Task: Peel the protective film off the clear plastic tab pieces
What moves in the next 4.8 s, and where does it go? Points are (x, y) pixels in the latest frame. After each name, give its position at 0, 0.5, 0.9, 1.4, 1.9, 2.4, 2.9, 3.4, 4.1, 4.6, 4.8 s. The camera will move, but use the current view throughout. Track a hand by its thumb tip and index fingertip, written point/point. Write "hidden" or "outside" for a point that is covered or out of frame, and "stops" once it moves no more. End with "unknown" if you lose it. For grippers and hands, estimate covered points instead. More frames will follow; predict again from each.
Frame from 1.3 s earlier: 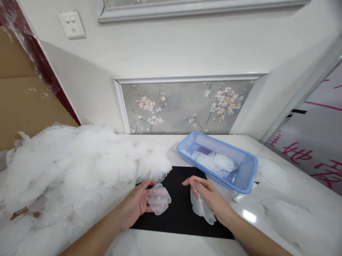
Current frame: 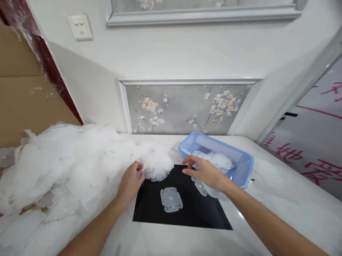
bunch of clear plastic tabs: (205, 187) (212, 182) hidden hidden hidden hidden hidden hidden hidden hidden hidden
clear plastic tab: (171, 200) (188, 169) hidden hidden hidden hidden hidden hidden hidden hidden hidden
clear plastic tab: hidden hidden hidden (163, 191) (184, 185) (187, 184) (188, 183) (188, 182) (190, 178) (189, 177) (189, 182)
clear plastic tab: hidden hidden hidden (181, 213) (181, 213) (181, 213) (181, 213) (181, 212) (172, 201) (166, 191) (166, 191)
left hand: (144, 173)/(144, 169) (143, 171)/(143, 174) (140, 169)/(136, 173) (164, 190)/(161, 172) (158, 185)/(159, 176) (156, 187)/(163, 183) (160, 194)/(170, 188) (169, 209)/(179, 201) (170, 194)/(174, 191) (163, 185)/(164, 177) (165, 189)/(165, 177)
right hand: (182, 174)/(182, 170) (190, 162)/(189, 161) (194, 153)/(192, 153) (178, 191)/(177, 184) (191, 178)/(191, 178) (196, 173)/(191, 173) (197, 175)/(193, 172) (200, 191)/(192, 173) (196, 178)/(192, 171) (194, 187)/(190, 171) (192, 178)/(193, 180)

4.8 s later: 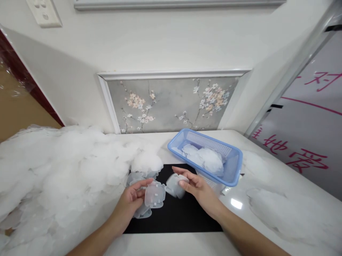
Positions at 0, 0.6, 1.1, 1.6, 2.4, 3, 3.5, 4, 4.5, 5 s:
clear plastic tab: (176, 186) (173, 185) (173, 188) (170, 198) hidden hidden hidden hidden hidden hidden
clear plastic tab: (154, 195) (159, 208) (165, 199) hidden hidden hidden hidden hidden hidden hidden
clear plastic tab: (154, 188) (154, 188) (154, 188) (154, 188) (170, 193) (178, 192) hidden hidden hidden hidden
clear plastic tab: hidden hidden hidden (139, 203) (142, 206) (148, 193) (154, 196) (158, 203) (172, 194) (173, 191)
clear plastic tab: hidden hidden hidden hidden hidden (145, 215) (145, 215) (144, 211) (143, 208) (148, 196)
bunch of clear plastic tabs: hidden hidden hidden hidden (191, 199) (199, 200) (193, 202) (185, 207) (198, 209) (204, 209)
left hand: (152, 195)/(153, 180) (155, 195)/(155, 200) (156, 197)/(158, 186) (129, 182)/(134, 178) (140, 193)/(138, 195) (138, 176)/(146, 181) (133, 173)/(153, 178) (136, 177)/(160, 182) (144, 223)/(153, 196) (144, 191)/(142, 201)
right hand: (179, 181)/(181, 184) (188, 168)/(174, 173) (172, 198)/(169, 183) (162, 202)/(163, 195) (185, 196)/(183, 203) (184, 182)/(180, 182) (182, 179)/(180, 185) (172, 205)/(165, 200) (181, 189)/(176, 185) (184, 190)/(174, 181)

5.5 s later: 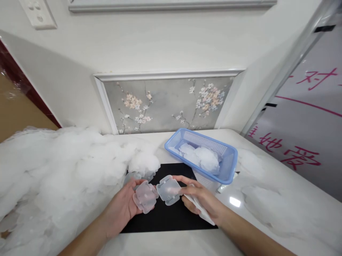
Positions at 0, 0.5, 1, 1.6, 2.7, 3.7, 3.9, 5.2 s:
clear plastic tab: (145, 197) (150, 199) (152, 204) (154, 209) (186, 202) hidden hidden hidden
bunch of clear plastic tabs: (199, 207) (196, 203) (181, 206) (183, 216) (199, 209) (193, 216) (198, 214) (189, 211)
clear plastic tab: hidden hidden hidden (131, 186) (146, 197) (166, 189) (168, 188) hidden
clear plastic tab: hidden hidden hidden hidden hidden (134, 184) (135, 181) (151, 199)
left hand: (136, 177)/(146, 183) (131, 175)/(151, 181) (133, 178)/(157, 184) (137, 183)/(160, 189) (142, 184)/(139, 190) (140, 194)/(141, 186) (133, 190)/(134, 188) (142, 185)/(137, 194)
right hand: (180, 189)/(170, 181) (181, 181)/(184, 192) (173, 201)/(163, 193) (169, 204)/(165, 207) (179, 180)/(186, 192) (172, 186)/(170, 185) (176, 187)/(169, 181) (174, 198)/(175, 195)

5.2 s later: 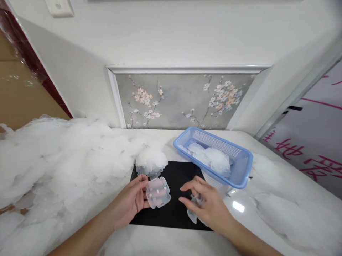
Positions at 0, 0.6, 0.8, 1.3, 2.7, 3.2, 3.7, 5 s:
bunch of clear plastic tabs: (197, 208) (205, 219) (209, 219) (211, 217) (202, 150) (211, 160) hidden hidden
clear plastic tab: (158, 193) (177, 191) (176, 185) (178, 185) hidden hidden hidden hidden
clear plastic tab: hidden hidden hidden hidden hidden (161, 189) (170, 185) (177, 183)
left hand: (150, 178)/(144, 186) (146, 176)/(147, 169) (144, 173)/(148, 162) (143, 175)/(144, 174) (144, 172)/(157, 173) (151, 182)/(158, 174) (151, 186)/(155, 171) (149, 196)/(151, 175)
right hand: (181, 194)/(182, 191) (182, 184)/(190, 193) (182, 183)/(184, 186) (185, 184)/(178, 181) (192, 141)/(194, 141) (172, 192)/(166, 196) (179, 179)/(174, 180) (190, 164)/(178, 172)

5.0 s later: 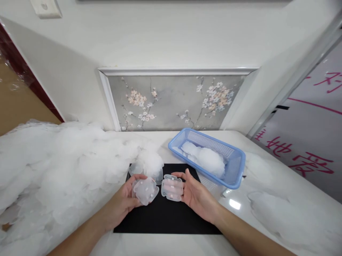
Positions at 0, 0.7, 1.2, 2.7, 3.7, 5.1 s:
small stack of clear plastic tabs: (145, 191) (155, 203) (149, 201) (154, 201) (185, 158) hidden
clear plastic tab: (173, 188) (168, 180) (171, 185) (176, 206) (199, 176) hidden
left hand: (144, 203)/(146, 180) (155, 214)/(156, 188) (152, 200)/(152, 186) (139, 219)/(154, 179) (139, 182)/(140, 183) (140, 182)/(146, 179)
right hand: (185, 167)/(174, 175) (179, 199)/(162, 181) (175, 183)/(167, 184) (172, 199)/(161, 193) (190, 155)/(188, 156) (185, 191)/(177, 175)

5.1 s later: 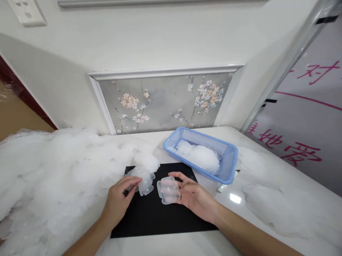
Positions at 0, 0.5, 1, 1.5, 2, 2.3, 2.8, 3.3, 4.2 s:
clear plastic tab: (169, 190) (169, 190) (175, 179) (178, 182) (178, 195) (179, 193) (182, 198) (181, 197) (183, 204)
clear plastic tab: (144, 182) (146, 185) (147, 186) (147, 186) (158, 205) (167, 195) (169, 182) (179, 193) (180, 199)
clear plastic tab: hidden hidden hidden hidden (137, 178) (137, 178) (139, 179) (146, 195) (163, 187)
left hand: (137, 185)/(143, 182) (135, 189)/(145, 185) (135, 191)/(143, 190) (138, 192)/(143, 197) (147, 206)/(145, 214) (142, 193)/(144, 186) (133, 186)/(134, 184) (140, 185)/(144, 184) (141, 190)/(144, 178)
right hand: (180, 191)/(172, 176) (186, 204)/(171, 176) (179, 177)/(183, 185) (179, 177)/(184, 180) (175, 206)/(162, 184) (169, 193)/(175, 199) (177, 180)/(171, 175) (172, 190)/(182, 191) (170, 187)/(169, 186)

